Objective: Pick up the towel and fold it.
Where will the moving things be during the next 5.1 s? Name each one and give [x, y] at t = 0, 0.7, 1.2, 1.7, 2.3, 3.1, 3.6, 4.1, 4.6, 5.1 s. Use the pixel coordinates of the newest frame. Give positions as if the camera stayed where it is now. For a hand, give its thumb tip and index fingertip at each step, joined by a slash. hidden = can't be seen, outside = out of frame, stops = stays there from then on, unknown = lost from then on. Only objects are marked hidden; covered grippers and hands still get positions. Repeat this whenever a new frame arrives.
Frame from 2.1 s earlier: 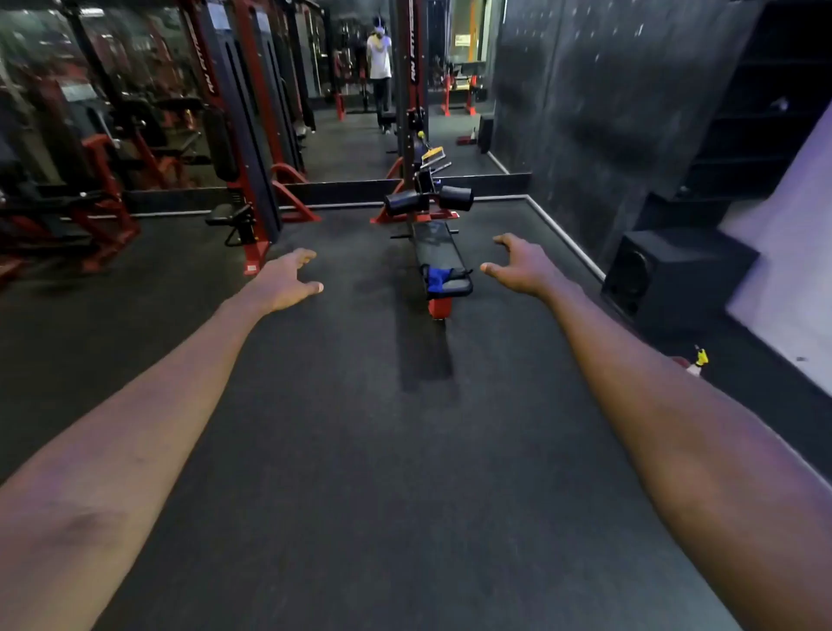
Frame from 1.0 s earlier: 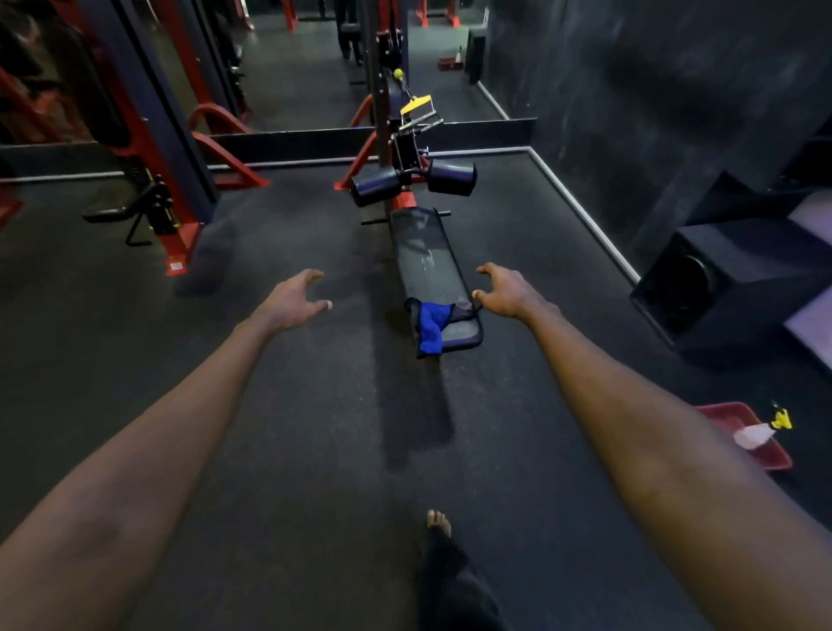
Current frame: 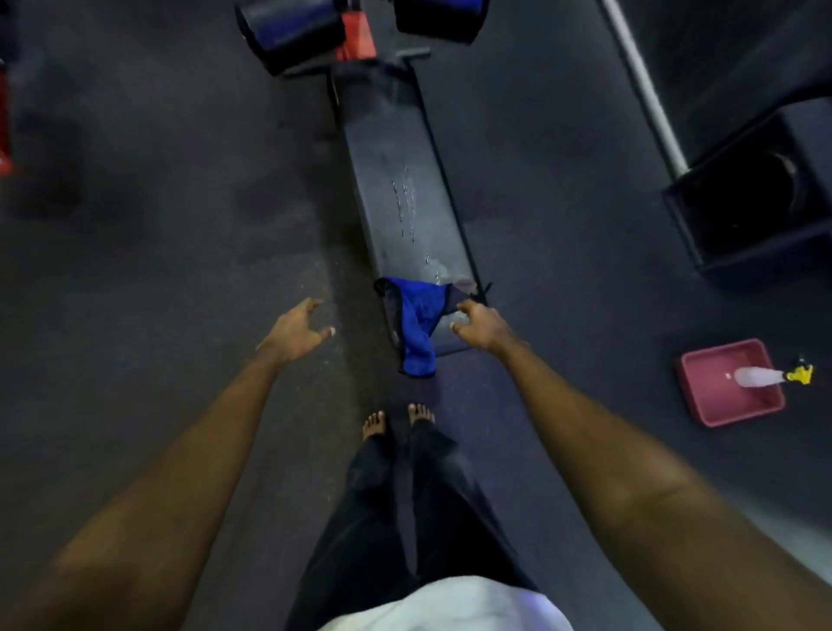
blue and black towel: [420, 316] [417, 312] [424, 265] [428, 214] [434, 227] [424, 193] [412, 197] [431, 207] [391, 213] [407, 303]
left hand: [332, 333]/[318, 305] [344, 323]/[330, 308] [343, 266]/[339, 267] [382, 168]/[412, 197] [324, 218]/[315, 187] [314, 159]/[303, 180] [314, 72]/[397, 126] [393, 246]/[406, 224] [362, 182]/[375, 187] [394, 290]/[380, 254]
right hand: [458, 325]/[462, 311] [422, 302]/[427, 311] [436, 221]/[437, 227] [490, 77]/[481, 89] [544, 166]/[550, 183] [540, 134]/[552, 140] [447, 139]/[427, 109] [427, 132]/[455, 111] [399, 274]/[390, 236] [417, 304]/[416, 274]

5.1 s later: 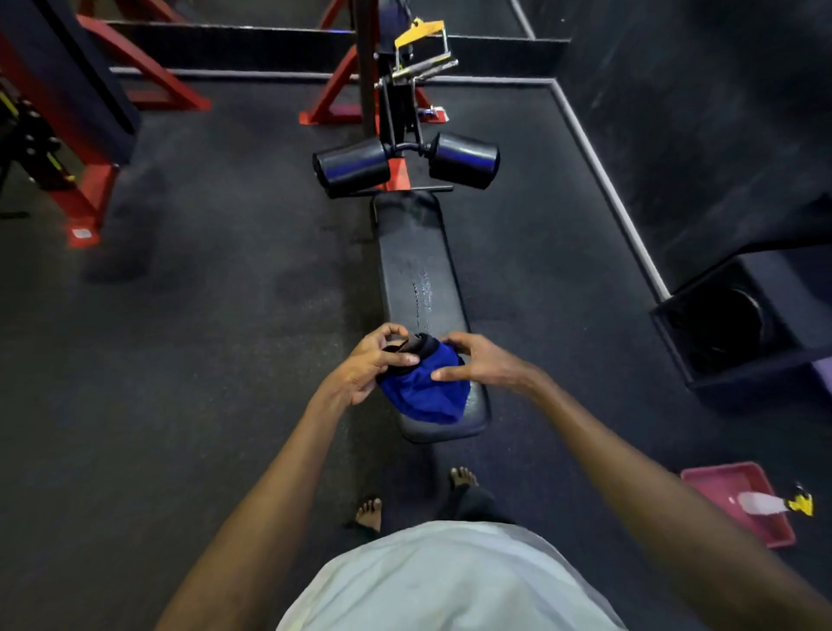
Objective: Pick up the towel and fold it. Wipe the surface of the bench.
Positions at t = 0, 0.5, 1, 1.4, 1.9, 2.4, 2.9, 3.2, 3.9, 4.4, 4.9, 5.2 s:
blue and black towel: [424, 380] [480, 357] [443, 394] [434, 409] [435, 434] [419, 412] [407, 414] [444, 417] [476, 398] [479, 423] [480, 399] [467, 386]
left hand: [416, 367]/[408, 340] [404, 411]/[409, 407] [412, 436]/[397, 432] [401, 455]/[396, 445] [383, 471]/[381, 464] [409, 437]/[398, 431] [408, 440]/[397, 432] [407, 422]/[391, 416] [411, 401]/[388, 399] [406, 400]/[386, 407] [405, 403]/[390, 407] [406, 405]/[392, 408]
right hand: [433, 380]/[433, 358] [476, 361]/[478, 343] [442, 406]/[437, 385] [430, 421]/[423, 392] [442, 445]/[413, 437] [416, 417]/[404, 395] [406, 421]/[392, 401] [447, 424]/[439, 397] [475, 394]/[487, 388] [478, 415]/[497, 413] [477, 395]/[489, 386] [462, 387]/[467, 366]

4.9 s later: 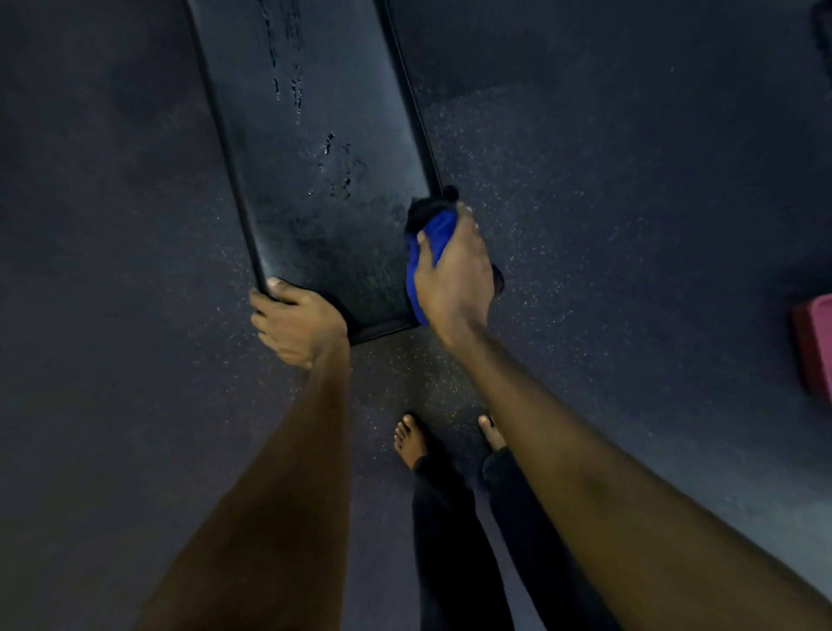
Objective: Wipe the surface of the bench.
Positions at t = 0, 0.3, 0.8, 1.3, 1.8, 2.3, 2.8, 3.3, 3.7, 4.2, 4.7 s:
blue and black towel: [435, 247] [404, 223] [350, 201] [276, 237] [251, 250] [312, 203] [329, 191] [389, 238] [414, 244] [434, 227] [427, 199]
left hand: [269, 282]/[253, 290] [271, 284]/[260, 292] [293, 297]/[262, 301] [290, 304]/[262, 309] [281, 310]/[269, 313] [291, 313]/[267, 312] [294, 300]/[259, 297] [294, 276]/[260, 290] [289, 273]/[246, 283] [308, 250]/[247, 263] [306, 252]/[244, 262]
right hand: [424, 241]/[455, 215] [390, 226]/[400, 173] [334, 231]/[333, 175] [283, 265]/[243, 227] [248, 272]/[224, 249] [333, 224]/[287, 184] [346, 227]/[316, 177] [402, 272]/[371, 214] [422, 269]/[402, 205] [417, 210]/[438, 177] [414, 207]/[429, 165]

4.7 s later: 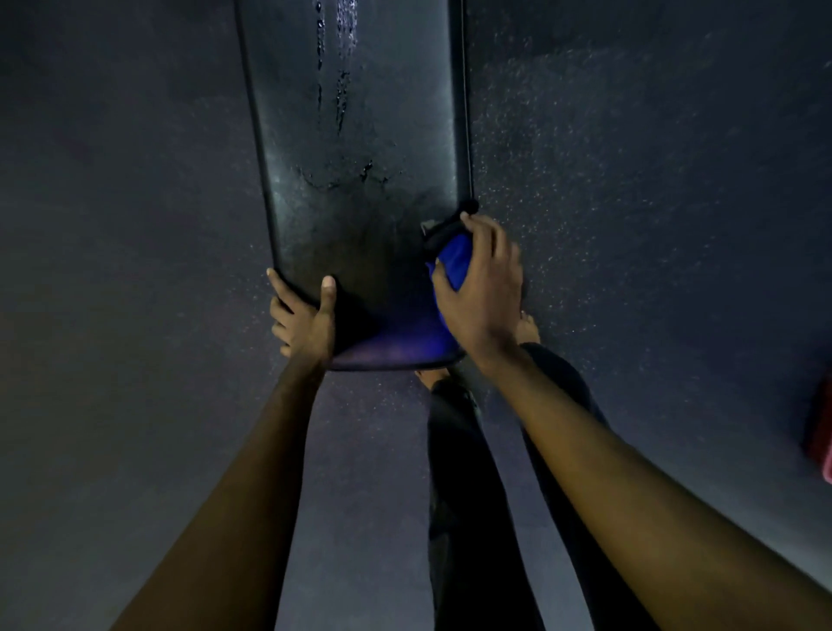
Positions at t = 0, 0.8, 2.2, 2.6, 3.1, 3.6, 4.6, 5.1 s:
blue and black towel: [455, 258] [451, 271] [318, 185] [254, 213] [259, 224] [307, 235] [422, 188] [441, 205]
left hand: [328, 276]/[269, 271] [328, 276]/[270, 272] [304, 316]/[286, 306] [325, 315]/[282, 299] [314, 302]/[282, 297] [311, 297]/[266, 276] [322, 249]/[266, 238] [314, 219]/[260, 228]
right hand: [439, 264]/[466, 219] [450, 288]/[433, 227] [321, 211]/[299, 156] [256, 240]/[240, 193] [265, 255]/[245, 218] [310, 258]/[286, 207] [425, 207]/[403, 145] [440, 219]/[437, 150]

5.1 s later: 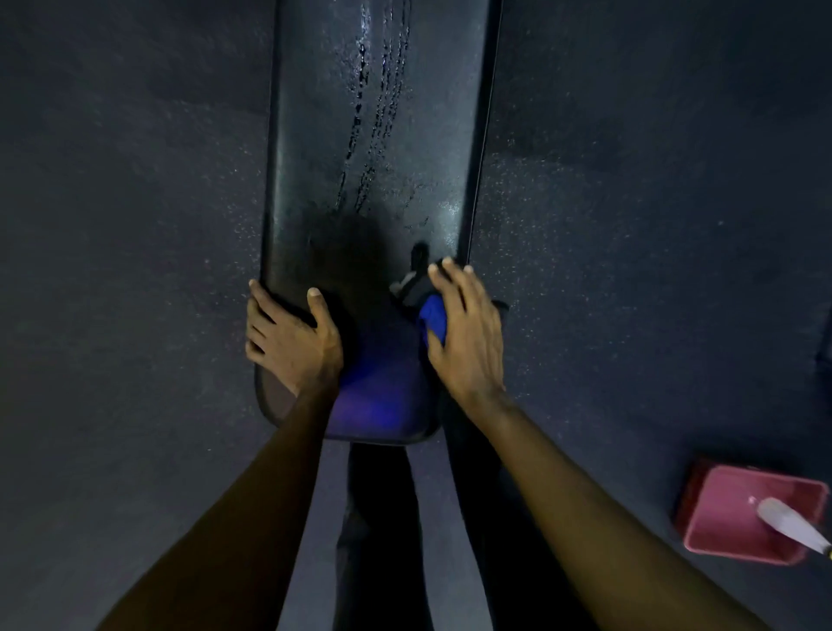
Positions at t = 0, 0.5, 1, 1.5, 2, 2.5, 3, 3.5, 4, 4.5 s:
blue and black towel: [437, 304] [440, 243] [369, 214] [272, 245] [258, 244] [339, 220] [412, 213] [438, 238] [468, 213] [423, 201]
left hand: [312, 290]/[251, 284] [311, 289]/[250, 285] [307, 311]/[252, 295] [296, 325]/[255, 310] [296, 325]/[257, 310] [296, 325]/[254, 308] [309, 272]/[257, 262] [316, 264]/[252, 257] stops
right hand: [433, 315]/[442, 258] [442, 267]/[441, 206] [369, 236]/[356, 182] [257, 271]/[252, 219] [255, 259]/[239, 218] [355, 250]/[322, 189] [411, 232]/[412, 168] [444, 263]/[436, 196] [459, 194]/[492, 164] [421, 225]/[421, 165]

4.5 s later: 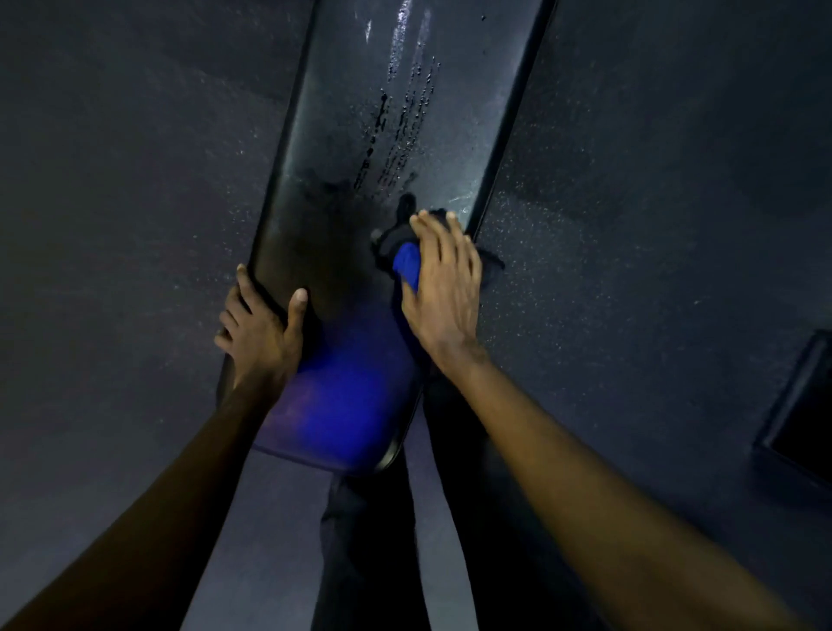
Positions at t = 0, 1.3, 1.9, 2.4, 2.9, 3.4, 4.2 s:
blue and black towel: [416, 255] [266, 191] [371, 231] [421, 248] [453, 245] [417, 220] [332, 175]
left hand: [300, 291]/[238, 270] [295, 307]/[246, 275] [293, 308]/[243, 269] [319, 244]/[257, 211] [342, 232]/[257, 210] [344, 233]/[253, 208] [337, 253]/[254, 226]
right hand: [410, 276]/[421, 222] [258, 210]/[251, 162] [359, 250]/[372, 197] [405, 258]/[433, 210] [442, 236]/[481, 206] [415, 245]/[412, 186] [323, 200]/[306, 145]

